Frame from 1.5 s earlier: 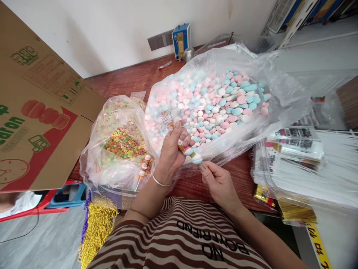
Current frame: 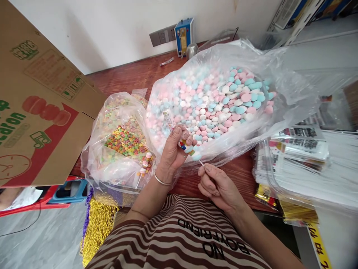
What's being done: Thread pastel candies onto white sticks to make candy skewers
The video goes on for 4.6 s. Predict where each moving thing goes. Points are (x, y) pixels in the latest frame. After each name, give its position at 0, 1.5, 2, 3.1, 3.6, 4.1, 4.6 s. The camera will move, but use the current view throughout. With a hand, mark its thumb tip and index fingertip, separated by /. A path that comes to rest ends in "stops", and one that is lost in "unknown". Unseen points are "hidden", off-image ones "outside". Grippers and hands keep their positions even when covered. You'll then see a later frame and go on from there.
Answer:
pastel candy skewer on white stick: (189, 149) (198, 149) (194, 151) (197, 150) (199, 149) (197, 146) (196, 152)
clear printed candy wrapper: (171, 123) (177, 125) (166, 129) (175, 127) (177, 127) (179, 126) (176, 131)
left hand: (181, 125)/(182, 130) (197, 141)/(197, 140) (176, 127)/(180, 130) (183, 131)/(192, 137) (188, 132)/(195, 138) (195, 135)/(196, 136) (182, 124)/(192, 131)
right hand: (205, 166)/(199, 175) (213, 164)/(210, 170) (212, 170)/(209, 169) (215, 159)/(211, 169) (211, 162)/(209, 167) (207, 163)/(207, 156) (208, 163)/(203, 167)

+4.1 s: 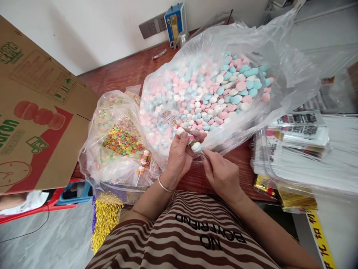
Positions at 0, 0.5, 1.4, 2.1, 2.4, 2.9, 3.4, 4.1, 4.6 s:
pastel candy skewer on white stick: (190, 140) (189, 147) (197, 135) (184, 146) (187, 150) (189, 149) (192, 141) (191, 144) (188, 142)
clear printed candy wrapper: (171, 121) (167, 126) (184, 113) (172, 131) (175, 130) (177, 131) (176, 129) (174, 132) (171, 124)
left hand: (187, 129)/(189, 130) (173, 119)/(183, 125) (191, 142)/(193, 141) (171, 120)/(180, 125) (176, 119)/(183, 129) (180, 119)/(187, 130) (191, 133)/(189, 133) (193, 134)/(190, 134) (186, 130)/(184, 127)
right hand: (202, 157)/(202, 150) (203, 157)/(198, 161) (207, 155)/(207, 150) (199, 157)/(194, 159) (197, 163)/(191, 171) (196, 162)/(193, 164) (203, 156)/(200, 154) (202, 160)/(197, 153) (202, 153)/(197, 165)

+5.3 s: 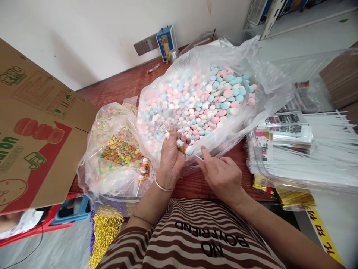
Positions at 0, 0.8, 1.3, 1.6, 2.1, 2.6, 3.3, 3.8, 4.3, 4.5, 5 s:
pastel candy skewer on white stick: (182, 145) (185, 148) (188, 141) (185, 142) (194, 145) (195, 144) (196, 146) (183, 147) (180, 146) (181, 146) (183, 139)
clear printed candy wrapper: (165, 130) (171, 125) (175, 127) (175, 124) (200, 125) (202, 126) (204, 126) (167, 130) (161, 129) (161, 132) (171, 125)
left hand: (175, 122)/(177, 132) (172, 128)/(185, 133) (196, 150)/(188, 133) (194, 149)/(186, 135) (197, 157)/(195, 136) (198, 153)/(193, 137) (188, 144)/(197, 138) (180, 135)/(181, 135) (172, 135)/(176, 134) (174, 135)/(178, 135) (180, 142)/(181, 135)
right hand: (200, 161)/(198, 151) (196, 159)/(193, 169) (198, 154)/(198, 150) (193, 160)/(192, 156) (202, 152)/(199, 154) (201, 152)/(202, 155) (201, 152)/(205, 156) (195, 160)/(191, 152) (192, 164)/(194, 155) (196, 162)/(195, 157) (197, 156)/(196, 158)

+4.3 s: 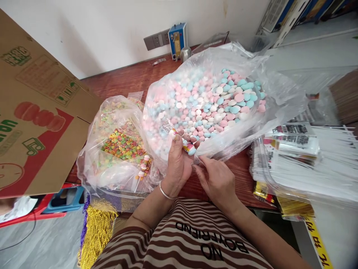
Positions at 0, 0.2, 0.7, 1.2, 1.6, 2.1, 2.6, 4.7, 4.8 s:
pastel candy skewer on white stick: (187, 146) (188, 146) (191, 139) (192, 139) (185, 142) (171, 164) (160, 167) (188, 158) (188, 158)
clear printed candy wrapper: (169, 126) (170, 130) (180, 124) (183, 126) (174, 128) (157, 150) (139, 161) (192, 140) (194, 142)
left hand: (180, 134)/(184, 133) (183, 135)/(186, 134) (188, 142)/(189, 135) (191, 150)/(195, 144) (186, 154)/(191, 152) (178, 179)/(170, 172) (148, 159)/(154, 151) unknown
right hand: (197, 165)/(200, 156) (202, 163)/(200, 158) (204, 157)/(202, 160) (200, 160)/(201, 156) (196, 164)/(191, 160) (189, 184)/(184, 179) (179, 178)/(176, 179) (190, 166)/(190, 170) (189, 167)/(189, 172)

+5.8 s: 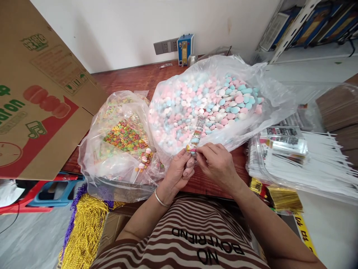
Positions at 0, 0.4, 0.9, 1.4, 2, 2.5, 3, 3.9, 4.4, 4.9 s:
pastel candy skewer on white stick: (193, 145) (196, 144) (192, 144) (184, 148) (185, 150) (182, 139) (186, 143) (189, 142) (187, 138) (172, 141)
clear printed candy wrapper: (199, 127) (207, 131) (203, 128) (178, 129) (174, 137) (173, 129) (178, 130) (177, 130) (182, 123) (160, 129)
left hand: (194, 152)/(191, 156) (195, 155)/(196, 150) (193, 148)/(189, 149) (182, 136)/(184, 133) (183, 137)/(185, 135) (185, 150)/(185, 145) (186, 155)/(187, 153) (196, 150)/(205, 150) (191, 146)/(197, 150) (181, 149)/(185, 157)
right hand: (198, 151)/(196, 155) (200, 150)/(199, 155) (193, 154)/(194, 161) (196, 154)/(192, 155) (194, 160)/(193, 160) (196, 157)/(192, 150) (195, 158)/(193, 156) (198, 157)/(195, 166) (190, 160)/(190, 171) (182, 151)/(184, 145)

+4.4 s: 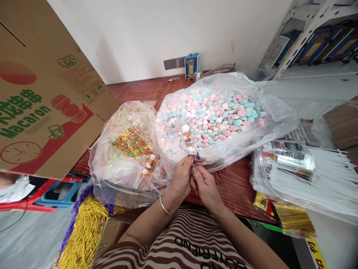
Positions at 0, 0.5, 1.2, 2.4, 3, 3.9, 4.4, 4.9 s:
pastel candy skewer on white stick: (190, 147) (176, 150) (169, 159) (165, 161) (162, 160) (173, 159) (173, 160) (178, 157)
clear printed candy wrapper: (186, 133) (165, 137) (160, 150) (156, 154) (155, 153) (171, 147) (171, 149) (181, 145)
wrapped pink and white candy skewer: (149, 165) (149, 165) (149, 166) hidden (135, 155) (144, 156) stops
left hand: (194, 155)/(199, 159) (184, 157)/(188, 165) (144, 177)/(143, 179) (32, 193)/(35, 191) (130, 169)/(130, 168) (174, 167)/(166, 165) (173, 172)/(170, 169) (177, 168)/(173, 170)
right hand: (193, 168)/(192, 180) (185, 159)/(188, 153) (177, 165)/(180, 162) (171, 170)/(175, 165) (172, 168)/(176, 166) (176, 169)/(177, 171) (177, 170)/(176, 169) (179, 173)/(172, 173)

